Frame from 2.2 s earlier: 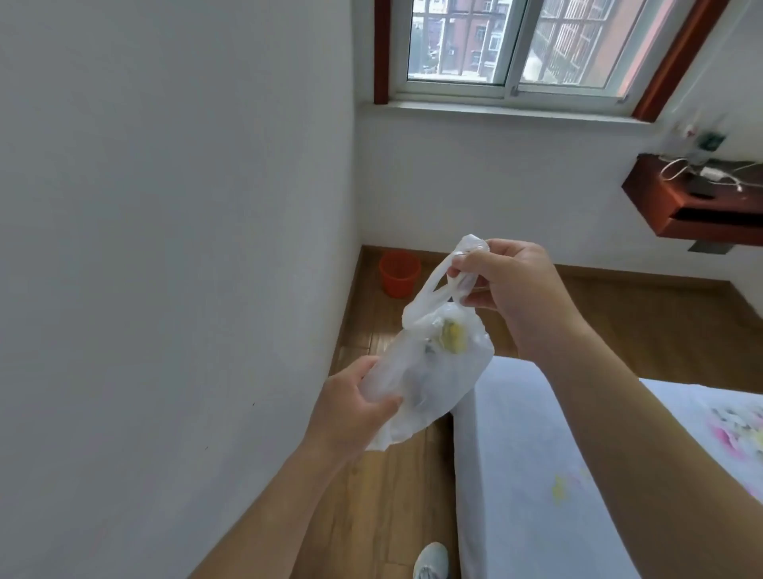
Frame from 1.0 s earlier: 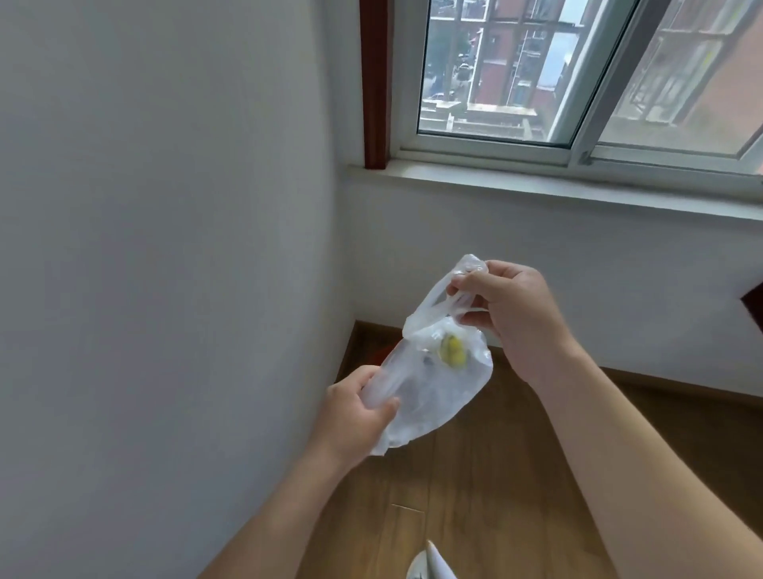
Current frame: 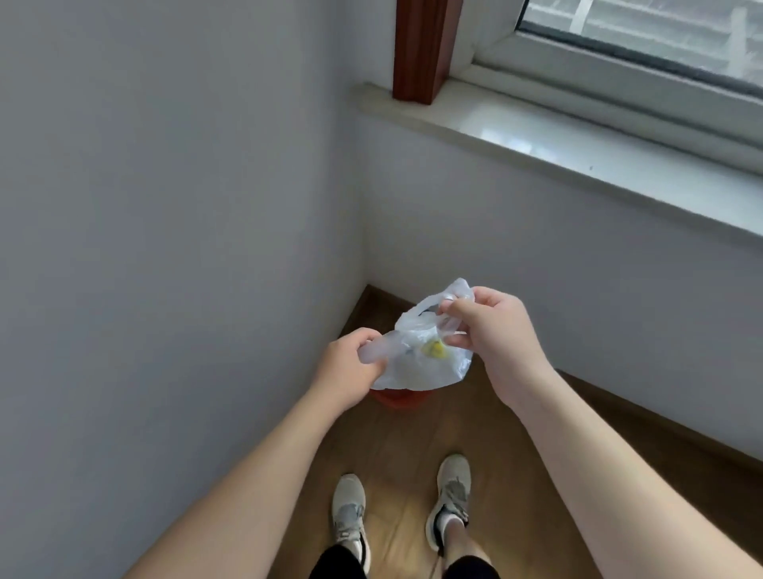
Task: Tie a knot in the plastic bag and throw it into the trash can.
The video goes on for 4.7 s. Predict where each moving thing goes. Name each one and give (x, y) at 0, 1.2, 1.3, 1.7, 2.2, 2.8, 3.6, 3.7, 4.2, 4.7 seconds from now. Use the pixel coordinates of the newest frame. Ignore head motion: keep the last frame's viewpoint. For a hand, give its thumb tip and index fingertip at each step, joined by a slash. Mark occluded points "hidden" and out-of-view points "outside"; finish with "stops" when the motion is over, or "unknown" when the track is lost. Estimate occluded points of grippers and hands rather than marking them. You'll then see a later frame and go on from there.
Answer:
white plastic bag: (424, 352) (402, 367) (403, 367) (399, 371) (399, 371) (399, 371) (399, 371) hidden hidden hidden
left hand: (383, 360)/(388, 348) (403, 368)/(389, 346) (404, 365)/(390, 343) (404, 336)/(390, 311) (444, 298)/(433, 276) (503, 402)/(499, 338) outside outside unknown
right hand: (445, 305)/(443, 317) (418, 355)/(415, 353) (420, 354)/(417, 353) (435, 337)/(445, 318) (504, 320)/(519, 294) (686, 493)/(679, 452) outside outside unknown

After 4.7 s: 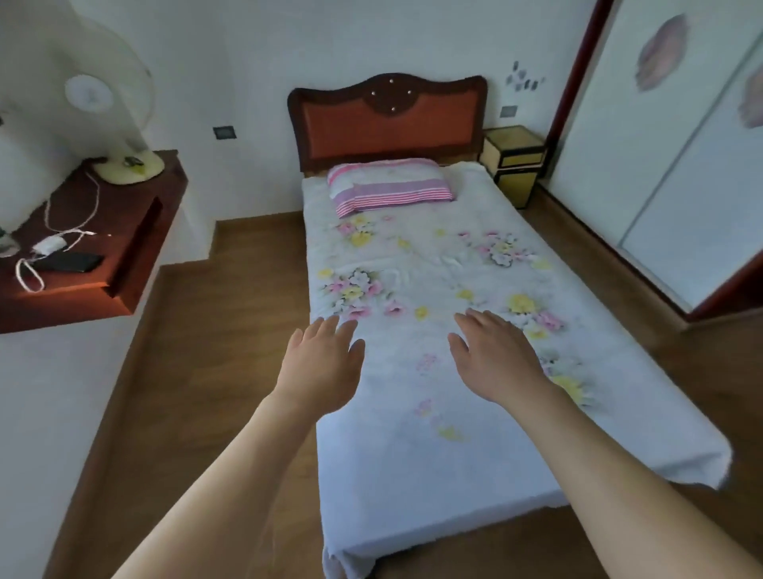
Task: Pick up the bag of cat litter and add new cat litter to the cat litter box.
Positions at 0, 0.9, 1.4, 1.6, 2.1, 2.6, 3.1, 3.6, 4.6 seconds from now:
left hand: (357, 340)/(353, 324) (762, 344)/(757, 328) outside outside outside outside outside outside outside
right hand: (454, 332)/(458, 313) outside outside outside outside outside outside outside outside

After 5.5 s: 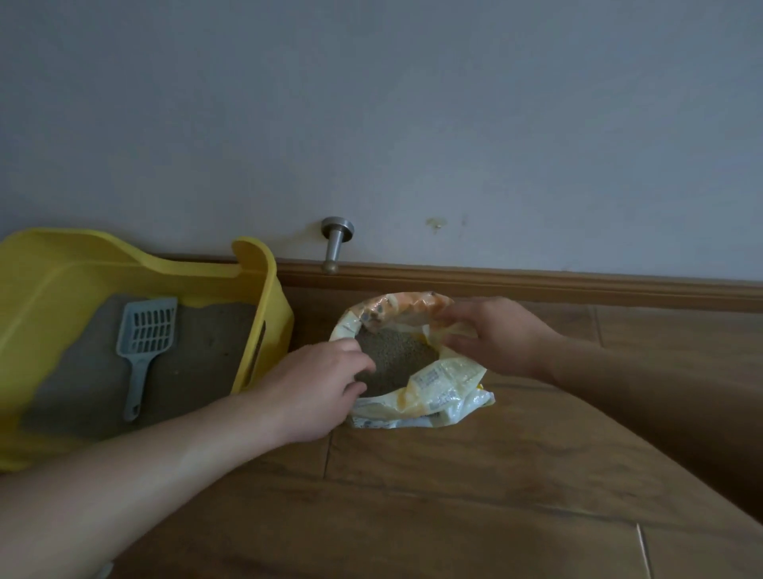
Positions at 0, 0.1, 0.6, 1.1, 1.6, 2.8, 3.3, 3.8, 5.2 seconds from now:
cat litter bag: (409, 362) (408, 362) (407, 364) (396, 359) (401, 335) (252, 363) (236, 363) (231, 367) (239, 359)
left hand: (373, 378)/(382, 357) (383, 386)/(383, 375) (393, 413)/(388, 395) (363, 398)/(354, 410) (316, 399)/(283, 420) (183, 399)/(186, 385) (183, 405)/(191, 385) (187, 408)/(170, 407) (192, 411)/(200, 385)
right hand: (440, 338)/(428, 318) (438, 329)/(429, 309) (432, 335)/(440, 315) (426, 321)/(431, 323) (406, 266)/(410, 250) (132, 288)/(145, 291) (113, 290)/(129, 298) (112, 300)/(130, 295) (119, 290)/(122, 285)

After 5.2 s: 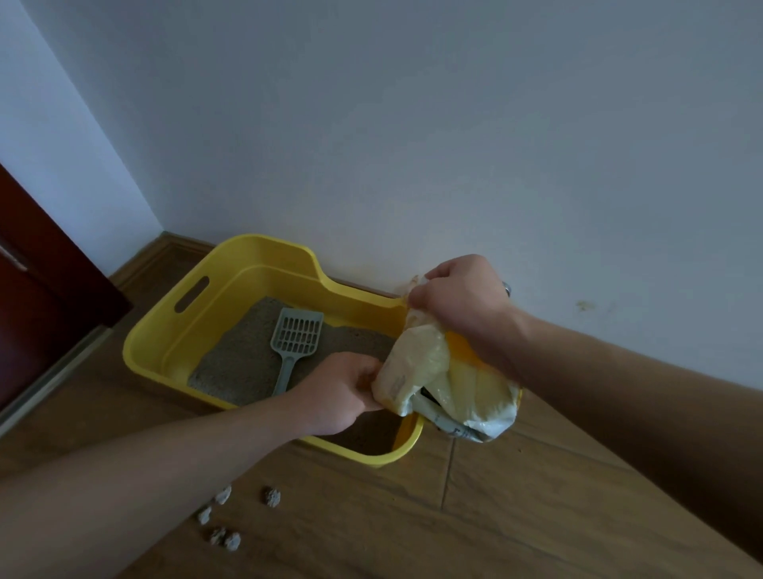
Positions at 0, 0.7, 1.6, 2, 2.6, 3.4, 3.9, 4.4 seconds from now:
cat litter bag: (441, 372) (478, 372) (522, 375) (560, 374) (581, 373) (540, 411) (533, 417) (535, 417)
left hand: (401, 404)/(403, 386) (401, 396)/(392, 392) (444, 386)/(449, 385) (501, 382)/(493, 384) (527, 369)/(534, 374) (502, 428)/(508, 430) (501, 444)/(497, 417) (505, 441)/(502, 408)
right hand: (413, 297)/(416, 294) (466, 297)/(463, 292) (549, 313)/(536, 301) (604, 323)/(588, 310) (629, 349)/(623, 328) (589, 405)/(583, 387) (578, 413)/(573, 396) (576, 414)/(573, 394)

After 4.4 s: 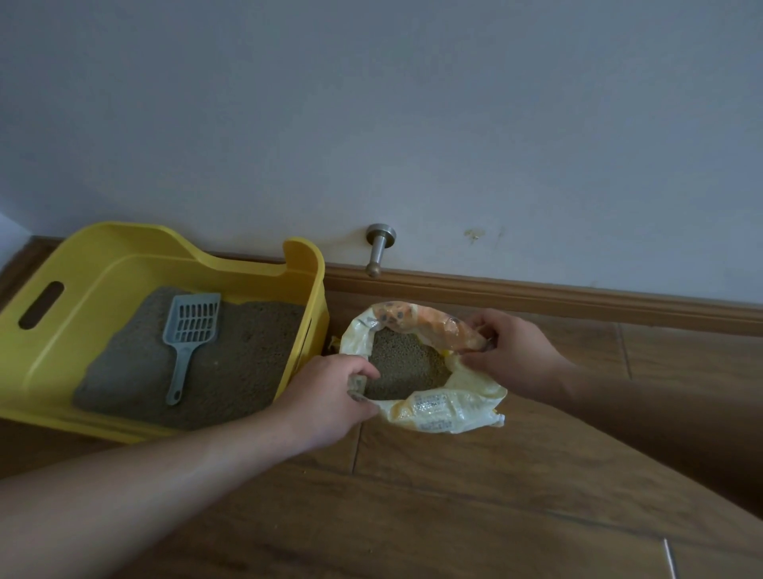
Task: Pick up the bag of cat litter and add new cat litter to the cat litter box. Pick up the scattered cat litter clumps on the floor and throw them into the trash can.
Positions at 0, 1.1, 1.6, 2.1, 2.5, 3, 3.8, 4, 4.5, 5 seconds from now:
cat litter bag: (421, 369) (465, 376) stops
gray cat litter clumps: (115, 512) (115, 512) (115, 512) (115, 512) (115, 512) (115, 512) (116, 516) (114, 515) (121, 506) (94, 523)
gray cat litter clumps: (164, 521) (164, 521) (164, 521) (164, 521) (164, 521) (164, 521) (164, 521) (164, 521) (154, 528) (152, 540)
left hand: (381, 402)/(382, 366) (296, 255)/(337, 248) unknown
right hand: (465, 357)/(461, 336) (449, 282)/(454, 251) unknown

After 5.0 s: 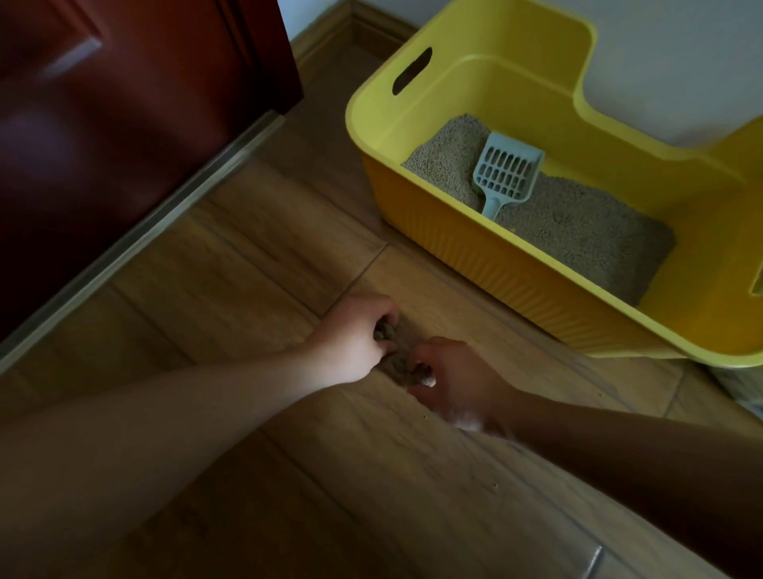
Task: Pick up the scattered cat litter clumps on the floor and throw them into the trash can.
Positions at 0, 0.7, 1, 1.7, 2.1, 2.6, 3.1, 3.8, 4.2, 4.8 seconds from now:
gray cat litter clumps: (384, 331) (351, 346) (351, 349) (361, 340) (355, 333) hidden hidden hidden hidden hidden
gray cat litter clumps: (412, 371) (402, 359) (400, 360) (413, 344) (428, 348) (486, 374) hidden hidden hidden hidden
left hand: (394, 343)/(394, 326) (370, 358)/(363, 341) (369, 362)/(363, 345) (377, 349)/(375, 337) (374, 347)/(369, 333) (337, 381)/(326, 334) unknown
right hand: (407, 384)/(409, 375) (391, 365)/(390, 358) (393, 363)/(392, 358) (403, 353)/(399, 352) (413, 358)/(412, 356) (446, 400)/(439, 383) unknown

